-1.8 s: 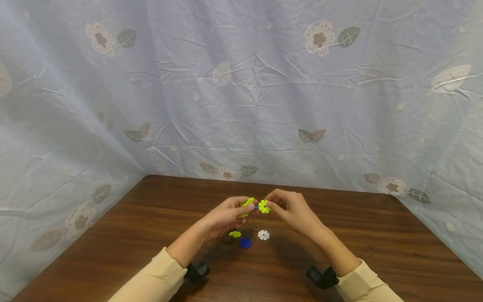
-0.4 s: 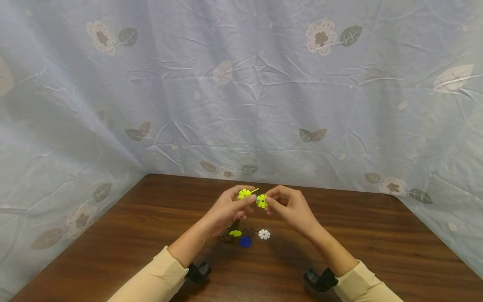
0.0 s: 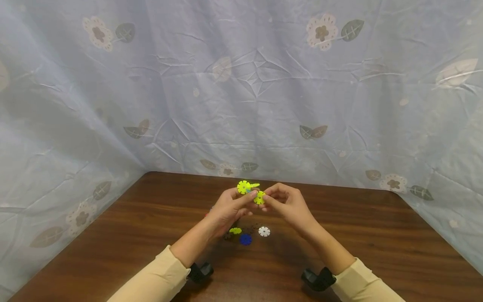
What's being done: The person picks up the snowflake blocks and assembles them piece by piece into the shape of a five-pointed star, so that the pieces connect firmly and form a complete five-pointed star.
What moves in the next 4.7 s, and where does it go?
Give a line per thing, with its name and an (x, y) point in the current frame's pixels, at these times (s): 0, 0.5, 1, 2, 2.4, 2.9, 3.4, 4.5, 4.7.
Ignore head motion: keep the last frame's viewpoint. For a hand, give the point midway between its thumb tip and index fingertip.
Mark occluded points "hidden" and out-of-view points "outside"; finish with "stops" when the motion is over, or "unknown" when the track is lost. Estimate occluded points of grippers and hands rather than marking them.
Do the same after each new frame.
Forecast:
yellow and light blue snowflake assembly: (247, 188) (242, 183) (236, 180) (234, 179) (233, 182) stops
yellow snowflake block: (259, 198) (254, 193) (249, 190) (247, 189) (248, 189) stops
yellow and brown joined snowflake blocks: (233, 232) (233, 232) (233, 232) (237, 228) (249, 220) (266, 199) (261, 189) stops
left hand: (257, 193) (251, 187) (246, 184) stops
right hand: (261, 197) (263, 194) (232, 224) (230, 237) (240, 221) (256, 201) (263, 189) (259, 192) (258, 191)

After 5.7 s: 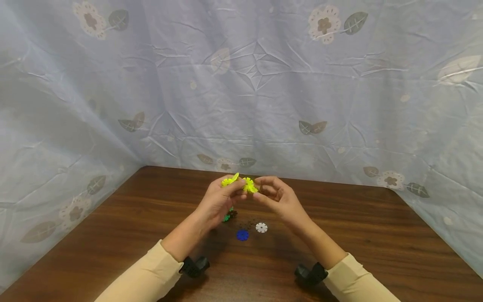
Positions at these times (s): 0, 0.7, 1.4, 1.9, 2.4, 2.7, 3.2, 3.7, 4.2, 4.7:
yellow and light blue snowflake assembly: (230, 180) (230, 179) (230, 174) (226, 171) (223, 170) (225, 168) (229, 167) (230, 168) (233, 169) (234, 170)
yellow snowflake block: (248, 183) (246, 184) (245, 180) (241, 177) (238, 177) (239, 177) (242, 177) (243, 179) (245, 180) (246, 181)
yellow and brown joined snowflake blocks: (255, 188) (254, 192) (250, 188) (246, 184) (242, 185) (242, 186) (243, 186) (245, 188) (247, 190) (248, 191)
white snowflake block: (261, 227) (261, 227) (261, 227) (261, 227) (261, 227) (260, 226) (261, 224) (263, 202) (265, 184) (264, 184)
left hand: (244, 181) (241, 178) (256, 188) (254, 186) (251, 185) (251, 187) (251, 187) (253, 189) (255, 190) (256, 192)
right hand: (254, 188) (257, 192) (254, 190) (257, 185) (261, 221) (259, 227) (259, 225) (261, 200) (266, 183) (266, 182)

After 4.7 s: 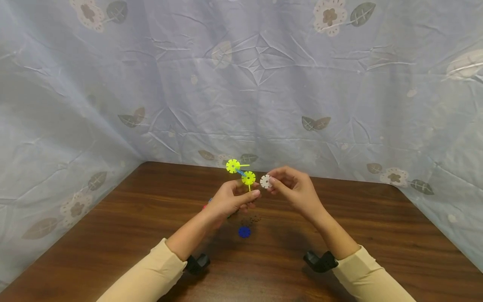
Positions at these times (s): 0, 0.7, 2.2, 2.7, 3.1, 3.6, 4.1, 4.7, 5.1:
yellow and light blue snowflake assembly: (235, 167) (235, 167) (239, 165) (236, 160) (232, 160) (217, 156) (203, 150) (205, 150) (207, 152)
yellow snowflake block: (248, 178) (248, 178) (252, 178) (249, 173) (246, 173) (231, 169) (218, 160) (220, 162) (221, 163)
yellow and brown joined snowflake blocks: (250, 188) (250, 188) (251, 188) (249, 183) (247, 182) (231, 176) hidden hidden hidden
white snowflake block: (266, 181) (266, 180) (266, 182) (264, 178) (261, 178) (247, 174) (233, 165) stops
left hand: (258, 189) (257, 189) (260, 191) (259, 185) (256, 180) (242, 172) (230, 163) (231, 166) (233, 166)
right hand: (268, 179) (268, 179) (266, 181) (266, 178) (263, 178) (253, 174) (229, 204) (219, 210) (223, 211)

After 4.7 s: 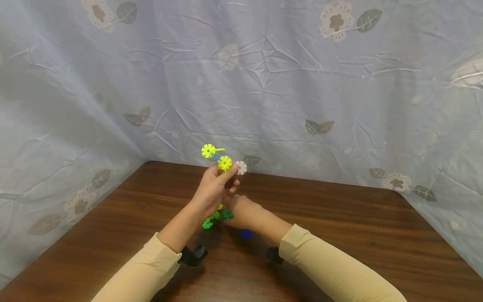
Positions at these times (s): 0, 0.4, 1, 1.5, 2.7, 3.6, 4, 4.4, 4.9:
yellow and light blue snowflake assembly: (211, 151) (212, 152) (214, 154) (218, 156) (232, 160) (236, 159) (242, 159) (242, 159) (247, 153)
yellow snowflake block: (225, 163) (226, 164) (227, 166) (231, 168) (244, 176) (245, 176) (247, 178) (246, 176) (249, 171)
white snowflake block: (241, 168) (241, 169) (243, 171) (246, 173) (259, 185) (260, 187) (260, 190) (258, 189) (259, 185)
teal, green and brown joined snowflake blocks: (228, 214) (232, 213) (241, 202) (266, 184) (279, 187) (278, 189) (277, 192) (276, 194) (275, 196)
left hand: (235, 167) (237, 167) (238, 170) (241, 173) (255, 182) (255, 184) (256, 186) (256, 186) (254, 180)
right hand: (222, 211) (226, 212) (236, 199) (257, 184) (272, 187) (271, 190) stops

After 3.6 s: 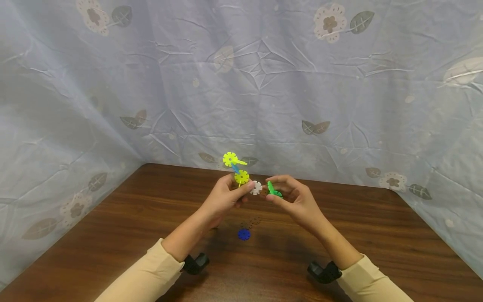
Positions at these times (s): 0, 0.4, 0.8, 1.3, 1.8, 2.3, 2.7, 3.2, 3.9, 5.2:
yellow and light blue snowflake assembly: (232, 160) (238, 160) (238, 160) (243, 154) (255, 147) (255, 147) (251, 144) (250, 143) (253, 145) (258, 149)
yellow snowflake block: (241, 177) (243, 179) (242, 177) (245, 172) (250, 165) (249, 166) (244, 161) (242, 160) (245, 162) (249, 165)
yellow and brown joined snowflake blocks: (239, 185) (239, 186) (238, 185) (239, 179) (237, 176) (235, 175) (230, 170) (229, 168) (231, 169) (233, 171)
white snowflake block: (256, 188) (256, 190) (254, 190) (255, 185) (255, 179) (252, 180) (247, 176) (244, 174) (246, 176) (249, 179)
teal, green and brown joined snowflake blocks: (272, 190) (272, 192) (270, 194) (269, 196) (267, 193) (265, 193) (259, 192) (256, 191) (257, 192) (260, 196)
dark blue snowflake block: (244, 234) (244, 234) (244, 234) (244, 234) (244, 234) (244, 234) (244, 234) (244, 234) (245, 233) (271, 196)
left hand: (251, 185) (252, 187) (252, 187) (250, 181) (261, 184) (264, 186) (259, 182) (257, 180) (258, 183) (262, 187)
right hand: (267, 191) (266, 192) (263, 193) (266, 193) (266, 188) (263, 189) (265, 186) (242, 227) (242, 230) (268, 194)

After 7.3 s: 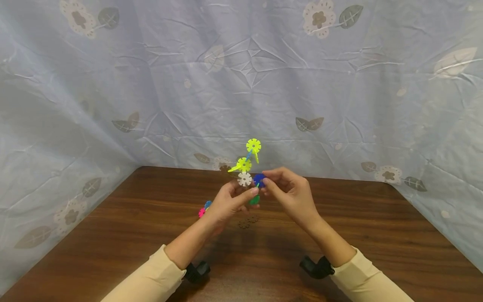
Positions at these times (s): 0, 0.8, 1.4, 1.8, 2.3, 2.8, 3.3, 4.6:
yellow and light blue snowflake assembly: (254, 148) (224, 127) (223, 125) (226, 126) (225, 128) (232, 134) (244, 142) (250, 146)
yellow snowflake block: (244, 164) (217, 145) (216, 144) (218, 145) (217, 146) (223, 151) (234, 158) (238, 162)
yellow and brown joined snowflake blocks: (229, 171) (202, 154) (202, 153) (203, 154) (203, 154) (209, 158) (218, 165) (224, 168)
white snowflake block: (244, 179) (219, 159) (218, 158) (219, 159) (219, 161) (225, 165) (234, 172) (238, 176)
teal, green and brown joined snowflake blocks: (254, 197) (231, 176) (230, 175) (231, 176) (230, 177) (236, 182) (243, 190) (246, 194)
dark blue snowflake block: (260, 180) (236, 158) (235, 157) (237, 159) (235, 160) (241, 165) (250, 173) (254, 178)
green and brown joined snowflake blocks: hidden (205, 223) (205, 223) (204, 226) (221, 213) (253, 194) (270, 185) (271, 177)
left hand: (255, 187) (232, 168) (231, 165) (233, 167) (232, 168) (237, 173) (245, 180) (249, 184)
right hand: (262, 180) (225, 197) (202, 224) (204, 228) (214, 214) (249, 185) (271, 175) (271, 173)

